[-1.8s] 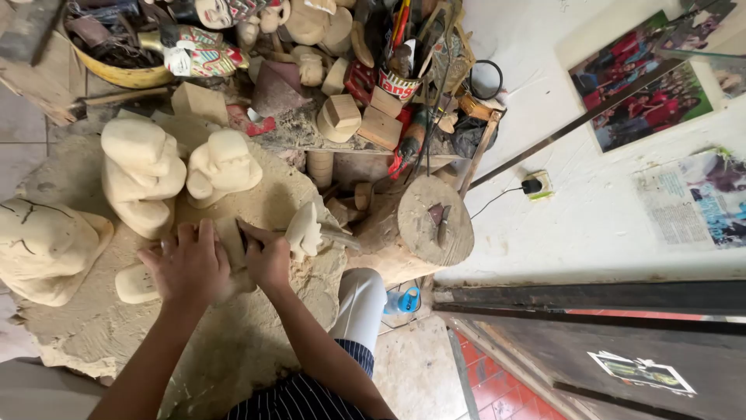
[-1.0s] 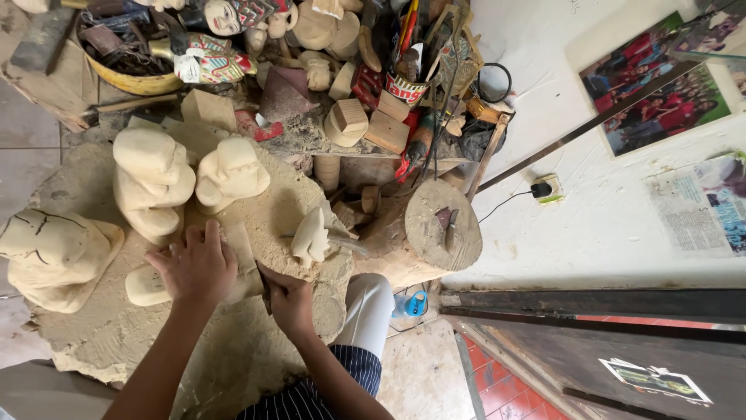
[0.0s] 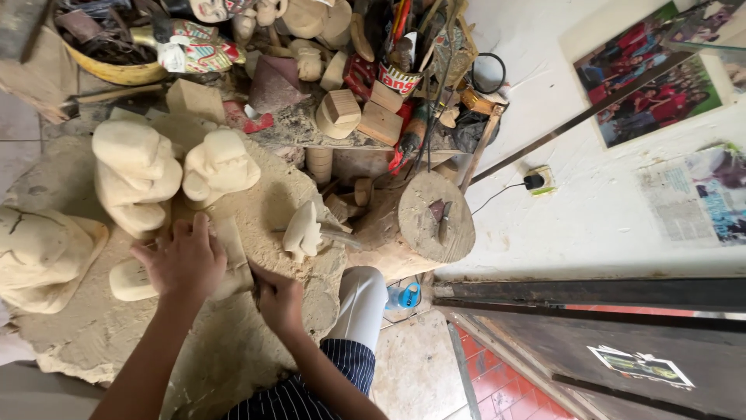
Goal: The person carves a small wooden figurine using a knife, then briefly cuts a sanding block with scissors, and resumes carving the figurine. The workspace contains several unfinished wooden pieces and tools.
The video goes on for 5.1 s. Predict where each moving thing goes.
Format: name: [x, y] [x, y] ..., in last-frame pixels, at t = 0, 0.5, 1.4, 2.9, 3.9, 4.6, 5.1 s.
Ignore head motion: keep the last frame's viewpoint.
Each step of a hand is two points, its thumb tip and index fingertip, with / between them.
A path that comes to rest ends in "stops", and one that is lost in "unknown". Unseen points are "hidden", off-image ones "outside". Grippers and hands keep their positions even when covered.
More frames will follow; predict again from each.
small pale wooden figurine: [198, 264] [198, 266] [197, 266] [197, 262] [214, 246] [207, 233] [212, 235]
folded dark sandpaper with blue-white backing: [255, 283] [255, 276] [247, 254] [268, 259] [269, 253] [220, 225] [223, 215]
left hand: [208, 237]/[204, 235] [208, 243]/[203, 234] [209, 242]/[203, 231] [191, 273]/[144, 238] [244, 238]/[224, 205] [192, 219]/[197, 218] [182, 220]/[196, 215]
right hand: [262, 283]/[248, 263] [263, 272]/[244, 252] [255, 258]/[240, 240] [246, 268]/[235, 258] [267, 278]/[268, 267] [214, 228]/[212, 206] [235, 243]/[227, 210]

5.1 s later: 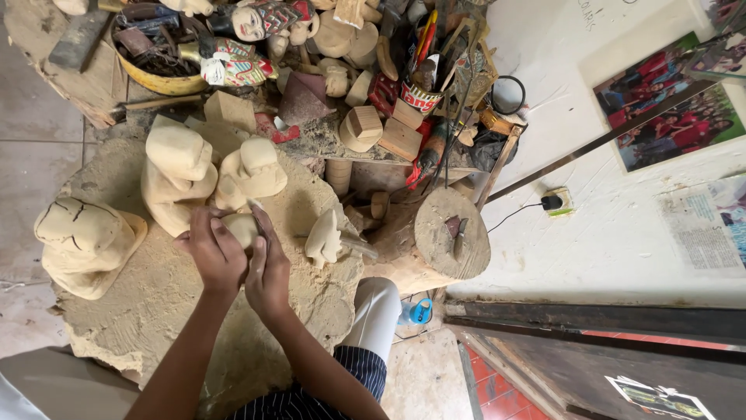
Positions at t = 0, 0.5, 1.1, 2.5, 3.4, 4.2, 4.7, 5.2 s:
folded dark sandpaper with blue-white backing: [255, 213] [255, 213] [257, 219] [263, 215] [263, 210] stops
left hand: [214, 218]/[225, 214] [213, 219]/[224, 213] [214, 222]/[223, 215] [218, 221]/[229, 215] [222, 218]/[232, 215] [226, 219]/[237, 212] [228, 220]/[238, 214] [232, 221]/[246, 217]
right hand: [264, 240]/[258, 209] [264, 236]/[254, 206] [263, 226]/[252, 219] [263, 210]/[263, 215] [275, 210]/[264, 212] [279, 209]/[261, 204] stops

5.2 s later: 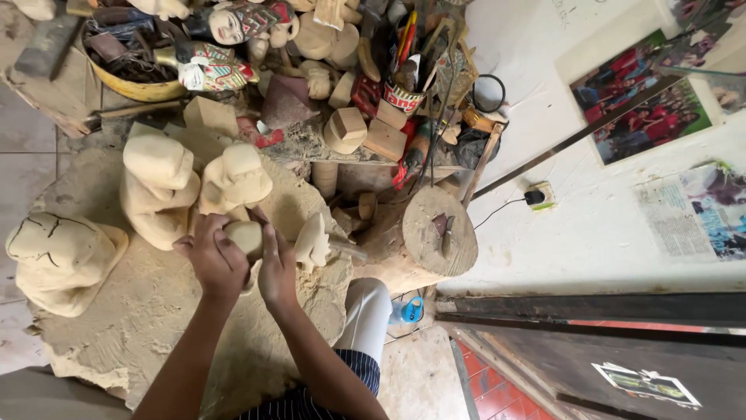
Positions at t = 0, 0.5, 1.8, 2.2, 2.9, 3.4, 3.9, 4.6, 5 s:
small pale wooden figurine: [242, 241] [247, 242] [225, 260] [246, 255] [258, 245] [259, 246] [259, 244] stops
folded dark sandpaper with blue-white backing: [256, 218] [272, 244] [304, 260] [285, 251] [268, 234] [276, 263] [277, 256] stops
left hand: [220, 231]/[234, 226] [222, 228]/[236, 222] [188, 209]/[226, 218] [223, 229]/[240, 233] [257, 228]/[263, 224] [255, 231]/[264, 223] [256, 229]/[265, 221] [261, 231]/[272, 220] [262, 229]/[272, 219]
right hand: [270, 216]/[250, 218] [275, 242]/[263, 229] [327, 255]/[317, 256] [300, 250]/[296, 248] [278, 237]/[263, 232] [283, 256]/[263, 252] [286, 231]/[268, 227] [291, 243]/[275, 231] [292, 245]/[275, 233]

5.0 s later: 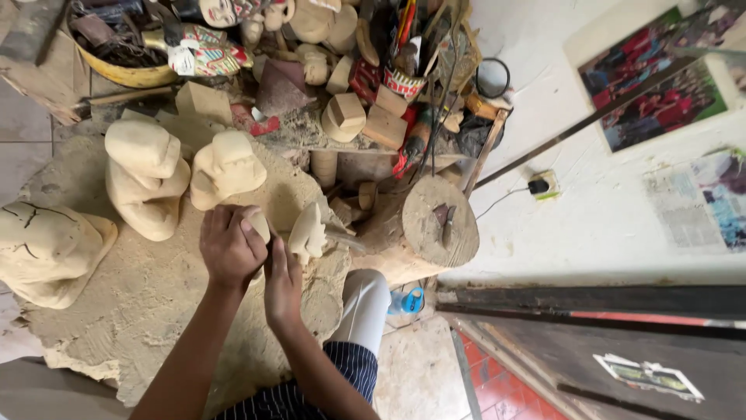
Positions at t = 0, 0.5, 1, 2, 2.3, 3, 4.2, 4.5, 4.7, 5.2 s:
small pale wooden figurine: [252, 232] [252, 233] [252, 227] [235, 234] [235, 232] [236, 231] stops
folded dark sandpaper with blue-white backing: [270, 245] [270, 247] [269, 224] [252, 216] [252, 213] [258, 219] [262, 223] [264, 224] [252, 208] [255, 207]
left hand: [247, 218]/[259, 208] [247, 218]/[258, 207] [248, 210]/[252, 202] [236, 216]/[236, 222] [234, 217]/[239, 218] [233, 218]/[240, 216] [233, 217]/[239, 212] stops
right hand: [280, 235]/[263, 223] [278, 234]/[264, 221] [284, 218]/[249, 231] [257, 200]/[237, 214] [263, 205]/[239, 204] [268, 222]/[255, 210] [269, 227]/[256, 218] [269, 220]/[254, 214] [265, 210]/[254, 208] [270, 207]/[254, 211]

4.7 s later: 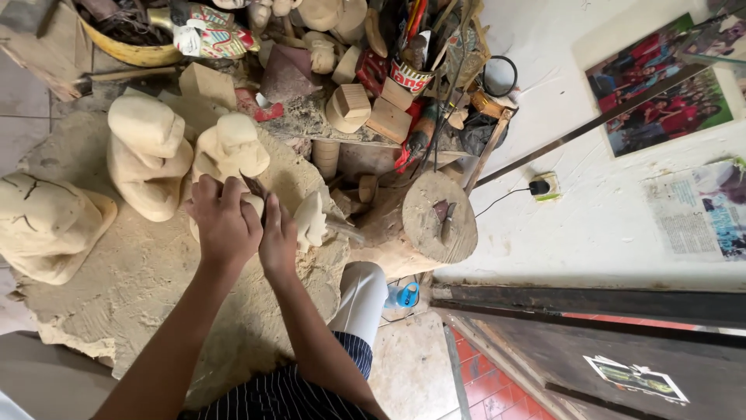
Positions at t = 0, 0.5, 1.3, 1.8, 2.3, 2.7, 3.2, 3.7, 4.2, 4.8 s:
folded dark sandpaper with blue-white backing: [256, 191] [259, 192] [263, 204] [257, 198] [257, 198] [258, 196] [260, 190] [258, 195] [258, 193] [288, 215]
right hand: [271, 194]/[258, 192] [275, 192]/[258, 195] [273, 224]/[257, 215] [275, 201]/[251, 210] [266, 186]/[245, 197] [264, 181]/[244, 189] [272, 190]/[269, 184] [273, 217]/[262, 207] [265, 194]/[254, 185] [304, 231]/[292, 223]

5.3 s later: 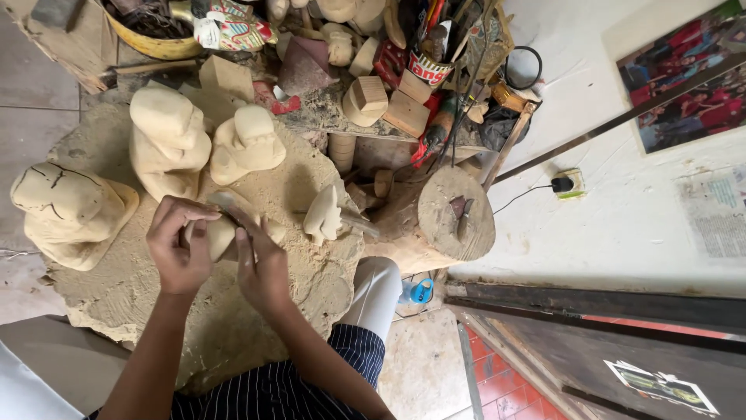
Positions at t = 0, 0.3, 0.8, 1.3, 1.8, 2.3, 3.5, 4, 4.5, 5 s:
small pale wooden figurine: [219, 237] [219, 234] [223, 232] [232, 226] [239, 223] stops
folded dark sandpaper with blue-white backing: [237, 209] [238, 204] [242, 203] [245, 196] [251, 197] [252, 194] [252, 187] [240, 200] [251, 187] [237, 197]
left hand: [200, 220]/[220, 216] [193, 219]/[211, 215] [212, 219]/[220, 219] [226, 215]/[230, 213] [237, 214]/[242, 210] [234, 211]/[239, 209] [234, 210]/[240, 207] [230, 214]/[233, 214] [232, 211]/[236, 209] [234, 213]/[239, 210]
right hand: [245, 232]/[234, 214] [250, 235]/[240, 219] [250, 236]/[239, 214] [261, 224]/[249, 202] [268, 225]/[259, 205] [268, 223]/[257, 202] [269, 218]/[261, 204] [263, 220]/[251, 204] [272, 222]/[259, 204] [268, 223]/[256, 207]

